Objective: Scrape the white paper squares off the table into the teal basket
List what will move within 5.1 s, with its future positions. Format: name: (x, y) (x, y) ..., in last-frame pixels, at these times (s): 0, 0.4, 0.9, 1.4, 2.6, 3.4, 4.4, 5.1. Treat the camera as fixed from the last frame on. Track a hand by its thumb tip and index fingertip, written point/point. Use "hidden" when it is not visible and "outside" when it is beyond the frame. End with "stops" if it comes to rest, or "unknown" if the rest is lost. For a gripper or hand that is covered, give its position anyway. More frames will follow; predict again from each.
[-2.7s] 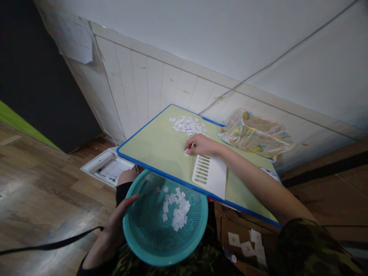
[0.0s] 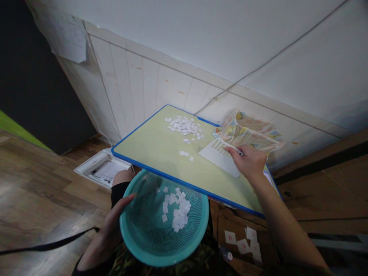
teal plastic basket: (164, 217) (165, 211) stops
white slotted scraper: (221, 156) (209, 163) (202, 186) (205, 158) (197, 173) (202, 157) (197, 173) (197, 179)
white paper square: (186, 154) (186, 154) (186, 154) (186, 154) (173, 172) hidden hidden hidden
white paper square: (182, 153) (182, 153) (182, 153) (182, 153) (182, 153) (182, 153) (169, 176) (172, 175)
left hand: (139, 195)/(136, 200) (137, 192)/(141, 192) (136, 191)/(140, 193) (137, 190)/(142, 192) (136, 191)/(142, 194) (136, 192)/(140, 193) (137, 196)/(137, 203) (137, 194)/(136, 201)
right hand: (226, 149)/(236, 155) (212, 165)/(225, 170) (205, 190)/(219, 194) (206, 159)/(219, 164) (200, 178)/(216, 184) (206, 158)/(219, 163) (202, 177)/(218, 180) (203, 181)/(218, 182)

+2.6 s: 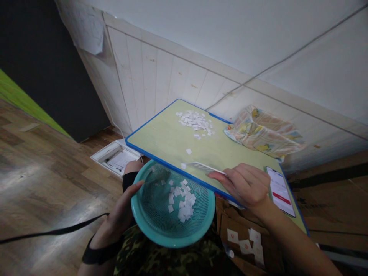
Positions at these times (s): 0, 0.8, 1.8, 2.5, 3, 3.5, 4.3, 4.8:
white slotted scraper: (208, 169) (213, 153) (207, 169) (207, 175) (206, 173) (224, 145) (216, 136) (218, 141)
white paper square: (189, 151) (189, 151) (180, 169) (183, 169) hidden hidden hidden hidden
left hand: (146, 181)/(152, 183) (146, 181)/(150, 183) (147, 185)/(147, 192) (147, 184)/(147, 190) (148, 183)/(148, 190) (147, 183)/(148, 188) (143, 183)/(146, 182) (145, 183)/(145, 186)
right hand: (211, 174)/(227, 181) (218, 154)/(231, 160) (213, 173)/(229, 177) (214, 177)/(230, 179) (213, 177)/(230, 181) (227, 142)/(238, 147) (217, 128)/(227, 134) (220, 135)/(231, 140)

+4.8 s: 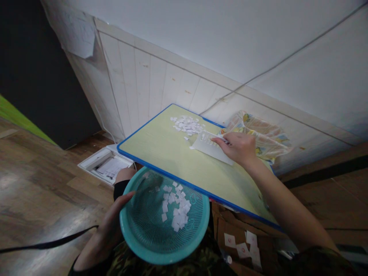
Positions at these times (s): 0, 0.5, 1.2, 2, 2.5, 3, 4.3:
white slotted scraper: (213, 146) (225, 166) (225, 154) (213, 196) (209, 194) (207, 190) (219, 199)
left hand: (139, 193)/(139, 196) (141, 193)/(144, 195) (144, 192)/(148, 185) (145, 192)/(149, 185) (145, 191)/(150, 187) (145, 191)/(148, 190) (145, 191)/(151, 190)
right hand: (214, 140)/(225, 145) (226, 141)/(226, 141) (228, 130)/(227, 129) (189, 170)/(185, 166) (189, 168)/(192, 168) (190, 162)/(192, 164) (199, 173)/(195, 170)

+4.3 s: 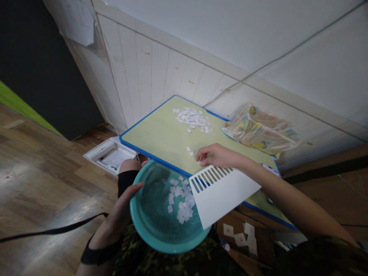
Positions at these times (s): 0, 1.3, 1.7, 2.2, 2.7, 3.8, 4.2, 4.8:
white slotted scraper: (220, 191) (220, 191) (222, 194) (222, 188) (215, 177) (218, 173) (233, 164) (225, 150)
right hand: (201, 165)/(197, 162) (203, 163)/(202, 163) (205, 163)/(203, 164) (205, 159)/(205, 160) (200, 150)/(203, 151) (204, 147)/(209, 149) (222, 135)/(229, 144) (232, 132)/(240, 142)

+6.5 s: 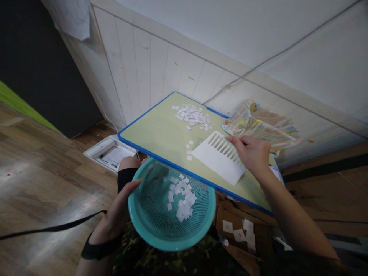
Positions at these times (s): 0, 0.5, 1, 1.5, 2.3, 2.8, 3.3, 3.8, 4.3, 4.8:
teal plastic basket: (172, 203) (167, 202) (172, 200) (175, 200) (172, 198) (167, 191) (168, 193) (168, 193) stops
white slotted scraper: (220, 156) (221, 155) (217, 162) (216, 158) (220, 142) (214, 144) (203, 156) (215, 149) (208, 128) (203, 131)
left hand: (146, 178)/(151, 173) (142, 179)/(143, 181) (143, 178)/(145, 184) (143, 179)/(150, 182) (143, 178)/(143, 183) (136, 176)/(140, 180) (137, 176)/(140, 181) (138, 176)/(143, 173) (138, 176)/(143, 175) (135, 176)/(139, 179)
right hand: (230, 137)/(239, 151) (229, 135)/(236, 149) (220, 140)/(229, 152) (221, 137)/(229, 151) (227, 122)/(234, 131) (220, 124)/(227, 133) (207, 135)/(216, 146) (218, 131)/(226, 139) (208, 110)/(217, 117) (200, 111)/(212, 118)

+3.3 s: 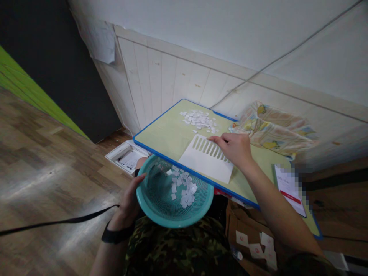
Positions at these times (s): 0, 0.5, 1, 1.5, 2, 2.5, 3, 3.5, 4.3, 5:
white slotted scraper: (208, 157) (220, 151) (213, 131) (208, 133) (211, 135) (218, 147) (208, 171) (203, 174) (213, 158) (211, 157)
white paper square: hidden hidden hidden hidden (186, 140) (183, 149) (183, 149) (187, 147) hidden hidden
right hand: (210, 137)/(221, 147) (222, 133)/(231, 141) (213, 114)/(222, 120) (204, 115)/(216, 122) (207, 118)/(220, 125) (211, 123)/(221, 132) (188, 150)/(186, 147) (188, 149)/(188, 149) (206, 137)/(205, 137) (205, 136)/(209, 136)

